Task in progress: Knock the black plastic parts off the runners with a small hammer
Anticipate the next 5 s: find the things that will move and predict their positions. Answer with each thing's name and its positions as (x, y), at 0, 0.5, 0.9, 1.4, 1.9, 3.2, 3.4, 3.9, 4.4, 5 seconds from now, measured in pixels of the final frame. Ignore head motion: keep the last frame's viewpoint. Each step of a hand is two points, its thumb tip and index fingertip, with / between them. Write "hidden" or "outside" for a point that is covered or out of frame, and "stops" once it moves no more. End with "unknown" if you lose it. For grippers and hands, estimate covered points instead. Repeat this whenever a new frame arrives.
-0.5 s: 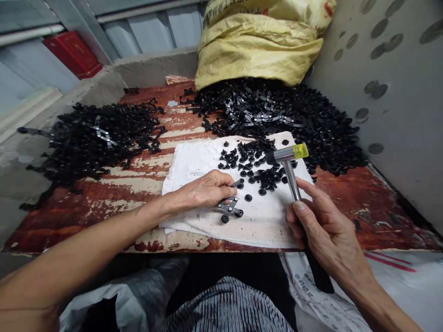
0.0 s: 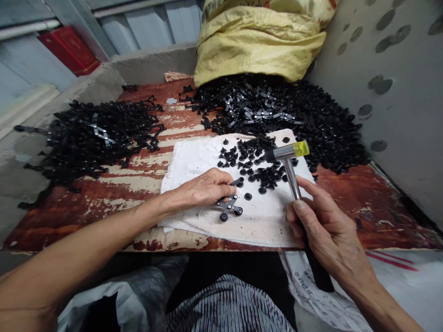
small hammer with yellow and black tips: (296, 195) (296, 194) (297, 193) (284, 191) (281, 189) (288, 198) (290, 197) (289, 197) (278, 195) (284, 192)
black lattice runner with round plastic parts: (227, 199) (228, 199) (228, 200) (225, 200) (225, 200) (223, 199) (224, 198) (225, 199) (224, 198) (219, 193)
left hand: (237, 191)/(226, 199) (237, 191)/(229, 200) (237, 192)/(229, 201) (233, 192)/(225, 199) (233, 193)/(224, 200) (232, 191)/(223, 200) (234, 191)/(224, 200) (235, 190)/(225, 199) (233, 191)/(223, 198) (230, 189)/(220, 191)
right hand: (296, 201)/(289, 177) (295, 201)/(289, 177) (296, 201)/(288, 178) (290, 212)/(279, 177) (294, 215)/(283, 174) (293, 213)/(284, 182) (294, 213)/(286, 182) (294, 214)/(286, 181) (290, 217)/(277, 182) (293, 215)/(283, 178)

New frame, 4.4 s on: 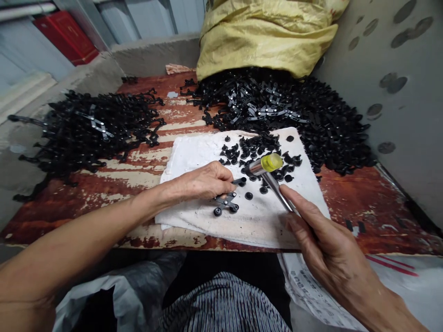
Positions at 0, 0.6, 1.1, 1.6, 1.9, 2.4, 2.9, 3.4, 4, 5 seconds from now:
small hammer with yellow and black tips: (281, 196) (288, 193) (279, 190) (295, 200) (300, 204) (302, 205) (302, 205) (286, 194) (281, 191) (301, 219)
black lattice runner with round plastic parts: (224, 196) (219, 191) (219, 192) (221, 191) (225, 196) (229, 198) (230, 199) (230, 201) (230, 201) (243, 231)
left hand: (234, 190)/(223, 197) (231, 188)/(220, 189) (231, 189)/(219, 191) (235, 188)/(220, 189) (237, 187)/(224, 193) (238, 189)/(229, 196) (238, 189)/(229, 199) (238, 190)/(228, 200) (239, 190)/(229, 200) (237, 220)/(229, 239)
right hand: (292, 219)/(280, 182) (296, 217)/(287, 178) (296, 220)/(281, 181) (298, 217)/(291, 184) (301, 215)/(297, 184) (300, 216)/(297, 185) (303, 216)/(299, 185) (294, 218)/(284, 184) (300, 219)/(289, 178) (277, 233)/(274, 230)

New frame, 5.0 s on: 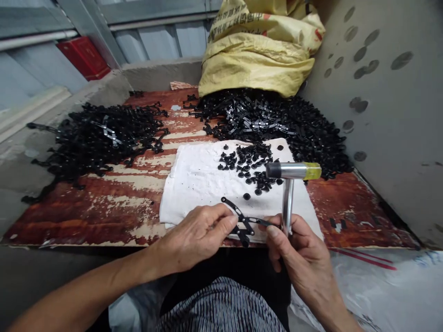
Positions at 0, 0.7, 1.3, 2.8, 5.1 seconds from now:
small hammer with yellow and black tips: (287, 212) (301, 216) (300, 216) (299, 215) hidden
black lattice runner with round plastic parts: (240, 224) (239, 209) (241, 209) (243, 208) (236, 211)
left hand: (235, 214)/(228, 232) (245, 205)/(233, 217) (249, 205)/(235, 216) (251, 204)/(233, 215) (234, 203)/(222, 213)
right hand: (268, 223)/(267, 225) (288, 216)/(284, 215) stops

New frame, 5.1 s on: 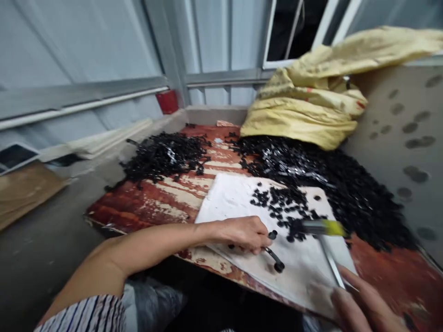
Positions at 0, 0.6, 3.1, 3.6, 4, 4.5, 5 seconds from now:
small hammer with yellow and black tips: hidden (368, 287) (387, 278) (369, 274) (355, 270) (336, 266) (295, 261)
black lattice runner with round plastic parts: hidden hidden hidden (273, 154) (270, 159) (302, 239) (271, 242)
left hand: (265, 239)/(253, 245) (223, 180)/(224, 174) unknown

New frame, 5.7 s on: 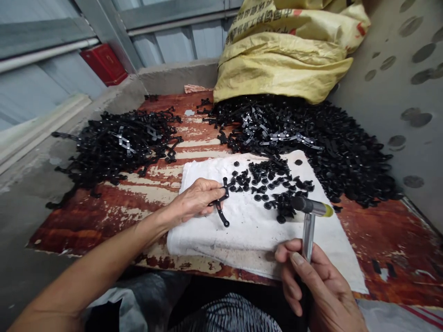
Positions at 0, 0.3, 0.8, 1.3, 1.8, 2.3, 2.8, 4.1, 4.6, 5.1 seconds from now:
small hammer with yellow and black tips: (307, 247) (307, 246) (306, 246) (307, 245) (307, 244) (307, 244) (305, 245) (296, 245) stops
right hand: (289, 246)/(284, 247) (290, 246)/(285, 246) (290, 246)/(285, 246) (291, 246)/(285, 247) (290, 245)/(284, 246) (289, 246)/(286, 246) (294, 246)/(284, 244) (292, 248)/(279, 228) (292, 247)/(278, 228) (292, 247)/(275, 231)

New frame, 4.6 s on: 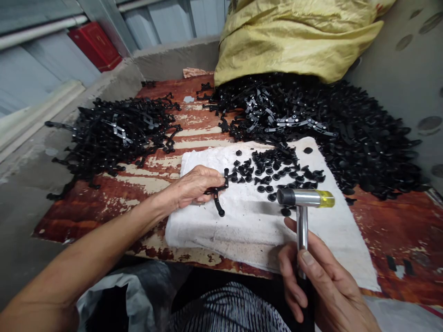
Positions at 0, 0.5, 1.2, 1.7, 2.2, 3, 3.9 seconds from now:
small hammer with yellow and black tips: (302, 240) (302, 239) (270, 189) (251, 187) (253, 189) (269, 188) (281, 194)
black lattice runner with round plastic parts: (217, 192) (216, 190) (216, 191) (215, 192) (214, 193) (230, 211) (223, 194)
left hand: (225, 182)/(221, 193) (224, 182)/(221, 191) (223, 183)/(216, 188) (221, 184)/(216, 189) (223, 185)/(215, 193) (236, 208)/(229, 202) (227, 194)/(220, 191)
right hand: (299, 243)/(282, 221) (298, 243)/(279, 224) (281, 211)/(265, 172) (280, 211)/(255, 173) (270, 209)/(250, 180) (254, 189)/(258, 199) (295, 214)/(284, 216)

